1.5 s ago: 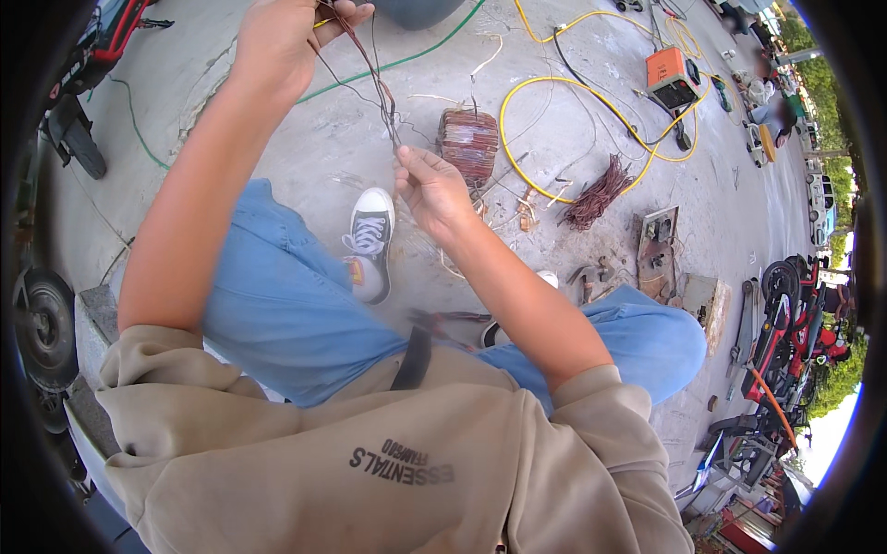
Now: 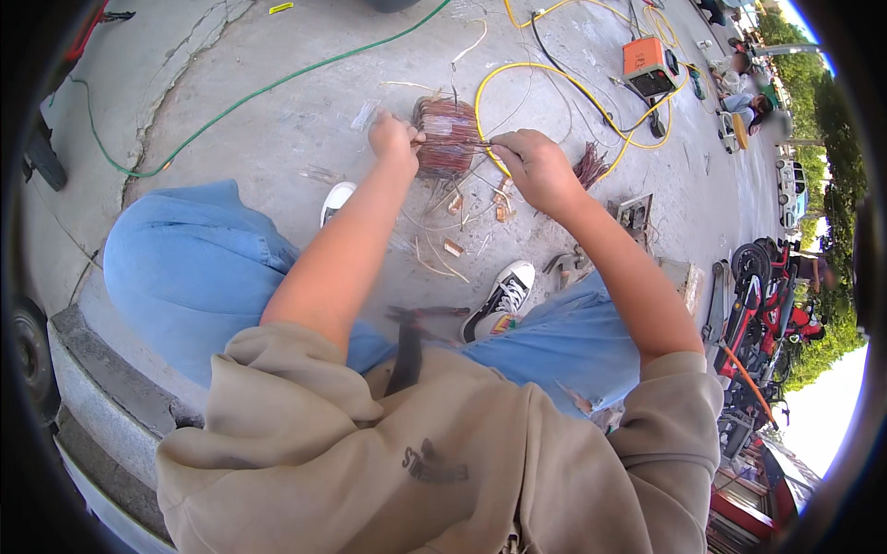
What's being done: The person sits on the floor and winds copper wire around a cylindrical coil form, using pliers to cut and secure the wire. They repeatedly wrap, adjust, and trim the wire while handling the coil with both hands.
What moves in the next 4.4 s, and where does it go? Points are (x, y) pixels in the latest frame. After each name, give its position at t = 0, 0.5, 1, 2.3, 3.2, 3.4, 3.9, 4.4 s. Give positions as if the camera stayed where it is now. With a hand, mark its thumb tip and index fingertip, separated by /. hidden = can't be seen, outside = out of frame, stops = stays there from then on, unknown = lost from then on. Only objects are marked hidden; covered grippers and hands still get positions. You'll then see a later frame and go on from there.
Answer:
thin hank of copper winding wire: (457, 141) (502, 139) (505, 157) (460, 120) (464, 150) (464, 155) (513, 140) (613, 112)
left hand: (378, 104)/(393, 112) (499, 136)/(480, 162) (499, 135)/(466, 152) (459, 112)/(449, 119) (398, 152)/(398, 151) (408, 156)/(411, 153) (396, 108)/(395, 110) (564, 151)/(550, 105)
right hand: (499, 150)/(497, 142) (510, 153)/(509, 126) (515, 162)/(522, 164) (469, 119)/(461, 142) (456, 152)/(448, 143) (457, 158)/(445, 145) (546, 149)/(544, 153) (674, 148)/(666, 145)

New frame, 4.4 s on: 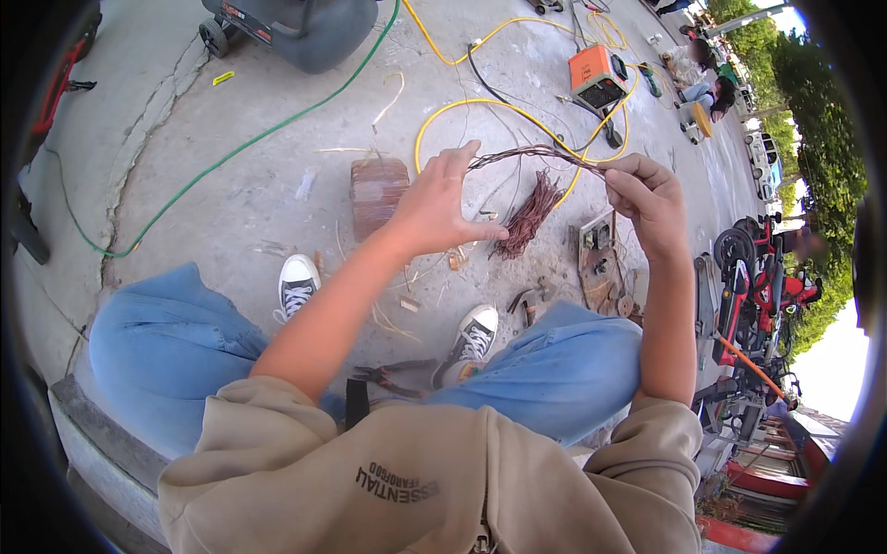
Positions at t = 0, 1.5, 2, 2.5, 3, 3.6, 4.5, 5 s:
thin hank of copper winding wire: (538, 150) (336, 173) (358, 160) (401, 182) (391, 193) (374, 187) (418, 199) (438, 199)
left hand: (493, 201)/(474, 153) (310, 131)/(325, 153) (342, 130)/(354, 158) (392, 165)/(384, 185) (384, 171)/(373, 190) (371, 172)/(367, 181) (348, 201)/(343, 204) (360, 205)/(361, 206)
right hand: (610, 176)/(602, 173) (322, 199)/(316, 164) (363, 173)/(364, 157) (405, 191)/(402, 177) (397, 209)/(409, 209) (375, 188)/(385, 201) (400, 206)/(395, 200) (392, 208)/(388, 204)

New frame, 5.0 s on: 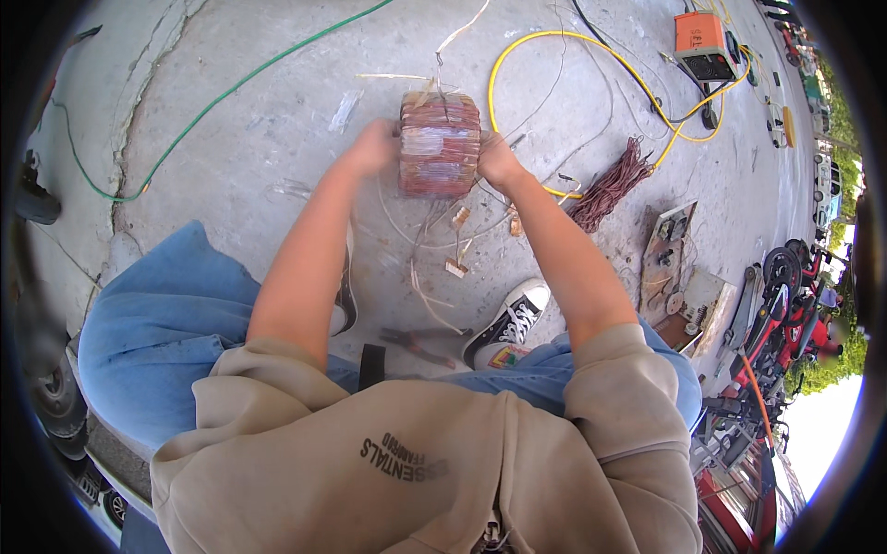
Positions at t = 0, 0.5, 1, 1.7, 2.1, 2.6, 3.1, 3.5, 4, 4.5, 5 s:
cylindrical copper-wound coil: (439, 144) (439, 144) (439, 144) (405, 127) (400, 115) (463, 112) (431, 114) stops
thin hank of copper winding wire: (512, 150) (538, 158) (584, 163) (570, 153) (597, 192) (667, 227) (703, 279) (609, 138) outside (417, 8) (470, 38)
left hand: (412, 141)/(413, 139) (385, 102)/(386, 107) (487, 178)/(481, 186) (411, 74)/(383, 107) (420, 55)/(398, 92) (477, 87)/(457, 62) (671, 263)/(626, 250) (579, 66)/(546, 53) outside outside (465, 24)/(444, 73)
right hand: (452, 150)/(448, 142) (591, 182)/(592, 196) (660, 192)/(664, 201) (613, 177)/(616, 183) (638, 214)/(645, 228) (705, 265)/(708, 286) (737, 344)/(738, 369) (597, 263)/(590, 277) (412, 29)/outside outside (506, 51)/(498, 16)

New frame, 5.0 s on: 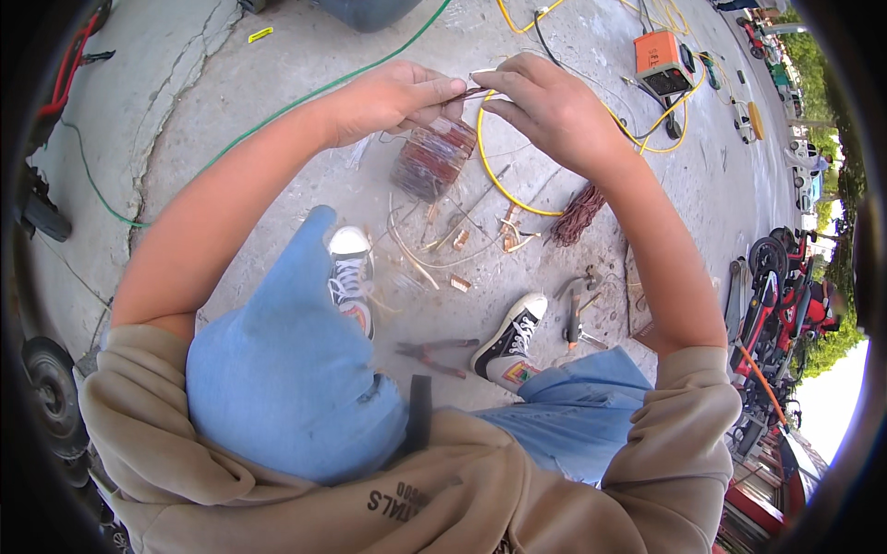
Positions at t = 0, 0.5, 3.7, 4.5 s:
thin hank of copper winding wire: (471, 93) (471, 120) (525, 111) (478, 67)
left hand: (468, 83)/(453, 118) (454, 126)/(460, 111) outside/(490, 29) (501, 52)/(479, 44)
right hand: (495, 101)/(489, 77) (479, 123)/(478, 135) (504, 224)/(511, 211) (480, 89)/(489, 77)

